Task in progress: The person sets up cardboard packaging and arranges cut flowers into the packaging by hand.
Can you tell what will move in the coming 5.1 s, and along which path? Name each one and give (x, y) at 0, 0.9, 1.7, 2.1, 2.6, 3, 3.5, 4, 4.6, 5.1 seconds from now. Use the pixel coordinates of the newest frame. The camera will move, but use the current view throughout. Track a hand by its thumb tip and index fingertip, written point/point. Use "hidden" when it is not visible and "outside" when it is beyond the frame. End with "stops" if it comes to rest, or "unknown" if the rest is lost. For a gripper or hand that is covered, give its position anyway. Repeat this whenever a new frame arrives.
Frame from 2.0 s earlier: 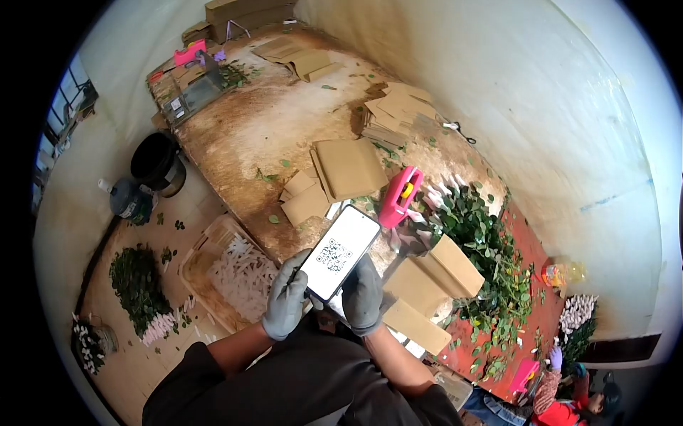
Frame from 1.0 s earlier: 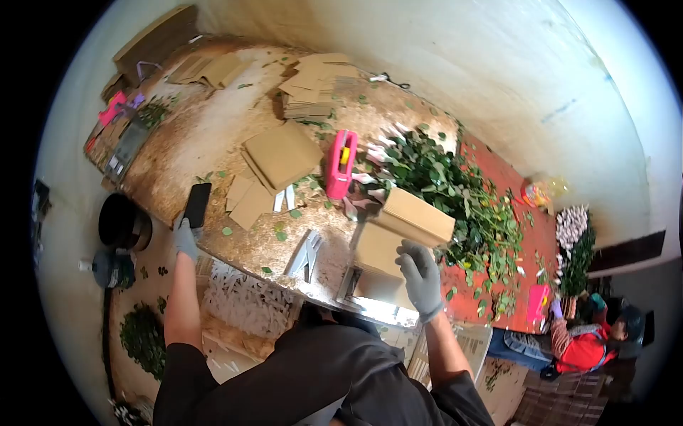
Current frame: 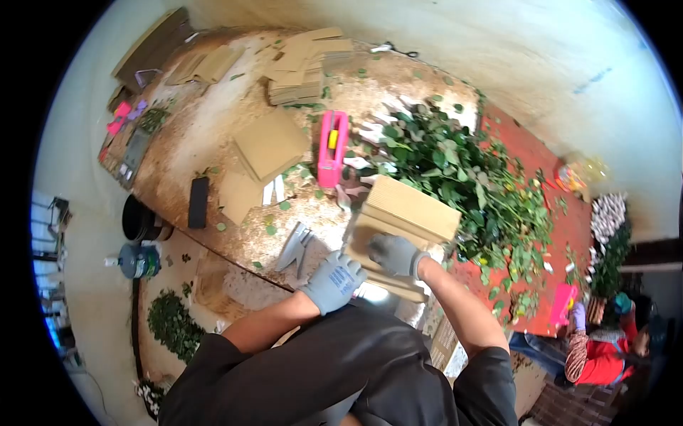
folded corrugated cardboard wrapper: (397, 243) (387, 251) (388, 249) (385, 255) (384, 252) (388, 251) stops
small cardboard insert: (240, 199) (242, 200) (362, 246) (374, 250) (369, 247) (378, 242) stops
leafy rose stem: hidden hidden hidden hidden hidden hidden hidden hidden (450, 168) (481, 189)
white mesh bud sleeve: hidden hidden hidden hidden hidden hidden hidden hidden (379, 136) (372, 189)
left hand: (354, 282)/(355, 279) (243, 207)/(223, 194) (353, 256)/(358, 247) (339, 266)/(357, 257) (340, 257)/(357, 247) (346, 252)/(364, 240) (356, 261)/(365, 240) (366, 261)/(363, 241) (363, 261)/(363, 238) (358, 260)/(359, 239)
right hand: (372, 258)/(372, 247) (363, 253)/(365, 237) (374, 254)/(370, 238) (381, 241)/(380, 253) (378, 245)/(384, 247) (366, 256)/(365, 252) (368, 287)/(372, 270) (397, 226)/(400, 218) (449, 167)/(449, 164) (528, 193)/(532, 172)

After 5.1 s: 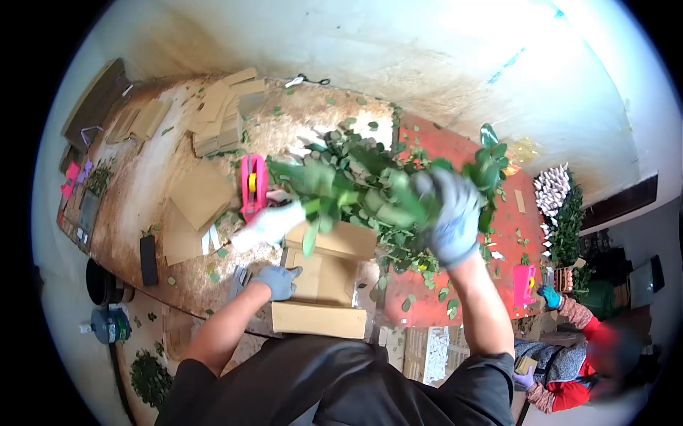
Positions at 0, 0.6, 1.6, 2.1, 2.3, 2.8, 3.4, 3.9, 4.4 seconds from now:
leafy rose stem: (379, 202) (349, 291) (357, 292) (358, 290) (359, 286) (373, 286) (363, 288) (354, 290) (354, 290)
white mesh bud sleeve: (267, 227) (291, 284) (294, 296) (265, 283) hidden hidden hidden hidden hidden
left hand: (296, 290)/(295, 271) (278, 274)/(297, 270) (285, 296)/(282, 293) (262, 286)/(261, 277) (301, 302)/(299, 299) (310, 318)/(303, 309) (316, 329)/(306, 311) (313, 323)/(301, 313) (310, 324)/(299, 313)
right hand: (423, 196)/(419, 175) (360, 290)/(358, 285) (310, 292)/(298, 284) (311, 295)/(300, 289) (310, 295)/(296, 286) (312, 299)/(302, 290) (306, 299)/(301, 290) (317, 228)/(311, 221) (374, 180)/(374, 172)

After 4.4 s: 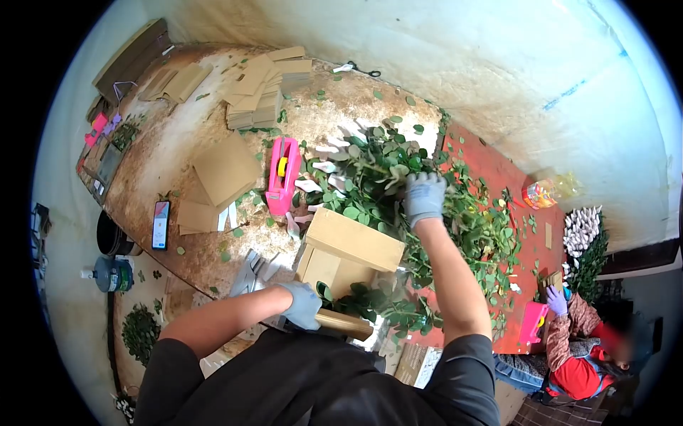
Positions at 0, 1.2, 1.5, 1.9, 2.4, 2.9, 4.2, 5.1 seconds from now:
leafy rose stem: (411, 181) (379, 290) (380, 286) (370, 297) stops
white mesh bud sleeve: (326, 167) (317, 264) (316, 261) (309, 284) (311, 283) (266, 246) hidden hidden
left hand: (315, 327)/(306, 312) (316, 328)/(310, 309) (318, 326)/(313, 307) (315, 325)/(312, 307) (294, 284)/(296, 278) (262, 259)/(253, 246) (311, 327)/(314, 298) (311, 327)/(316, 299)
right hand: (411, 189)/(413, 180) (403, 304)/(402, 293) (331, 281)/(333, 265) (324, 292)/(319, 279) (326, 290)/(319, 275) (325, 287)/(314, 274) (379, 309)/(381, 297) (430, 197)/(430, 184)

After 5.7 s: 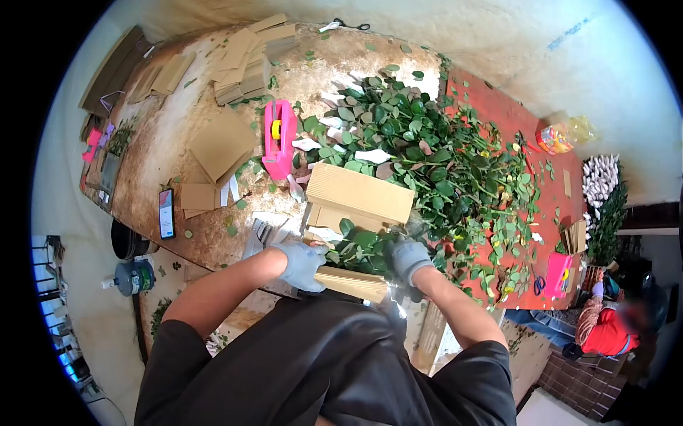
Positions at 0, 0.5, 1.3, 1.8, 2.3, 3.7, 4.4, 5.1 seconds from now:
leafy rose stem: (432, 167) (432, 167) (432, 167) (432, 167) (432, 167) (407, 237) (390, 239) (390, 236)
white mesh bud sleeve: (323, 234) (319, 235) (317, 234) (268, 215) stops
white mesh bud sleeve: (372, 157) (372, 157) (372, 157) (372, 157) (372, 157) (326, 222) (321, 222) (313, 219)
left hand: (321, 291)/(322, 262) (320, 289)/(319, 263) (301, 228)/(299, 226) (321, 261)/(330, 250) (322, 262)/(330, 255) (319, 264)/(323, 256) (322, 249)/(330, 240) (293, 208)/(292, 209)
right hand: (398, 252)/(396, 243) (348, 240)/(344, 232) (339, 239)/(329, 223) (336, 245)/(327, 227) (397, 246)/(398, 237) (361, 237)/(362, 228) (344, 234)/(338, 220) (342, 230)/(339, 220)

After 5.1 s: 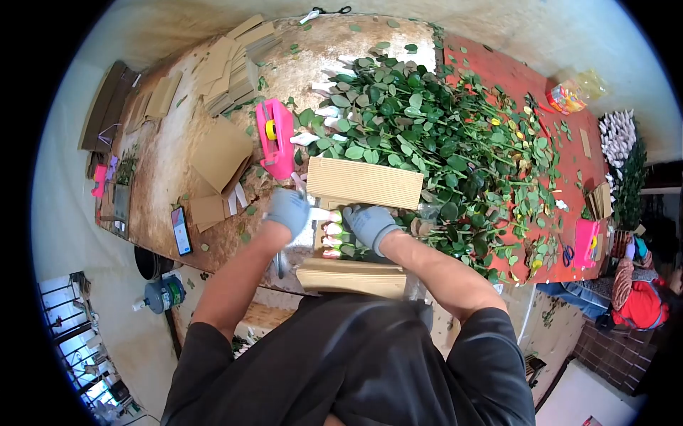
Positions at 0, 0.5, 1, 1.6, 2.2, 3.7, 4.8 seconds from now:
leafy rose stem: hidden hidden hidden hidden hidden (429, 39) (409, 80)
white mesh bud sleeve: (321, 215) (276, 194) (276, 194) hidden hidden hidden hidden
left hand: (300, 206)/(300, 207) (334, 254)/(342, 239) (333, 251)/(339, 231) (330, 251)/(339, 233) stops
right hand: (354, 221)/(350, 211) (355, 227)/(351, 216) (358, 232)/(350, 217) (429, 192)/(424, 198) (424, 145)/(423, 149) (480, 66)/(488, 56) (425, 93)/(426, 86)

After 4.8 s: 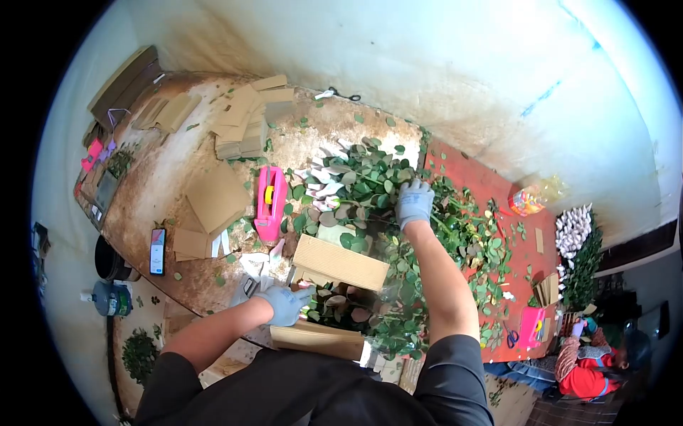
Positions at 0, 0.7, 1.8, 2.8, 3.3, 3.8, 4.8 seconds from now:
leafy rose stem: (395, 186) (347, 287) (369, 298) (360, 293) stops
white mesh bud sleeve: hidden (283, 286) (304, 275) (276, 268) hidden hidden hidden
brown cardboard sheet: (217, 197) (217, 197) (217, 197) (217, 197) (217, 197) (215, 196) (241, 270)
left hand: (297, 315)/(306, 302) (304, 316)/(314, 304) (300, 303)/(311, 290) (302, 309)/(308, 297) (285, 290)/(286, 284) (215, 227)/(207, 216) (189, 249)/(192, 241)
right hand: (404, 197)/(406, 190) (390, 303)/(385, 295) (319, 285)/(318, 275) (320, 283)/(321, 273) (328, 291)/(324, 275) (290, 313)/(286, 293) (265, 283)/(265, 244)

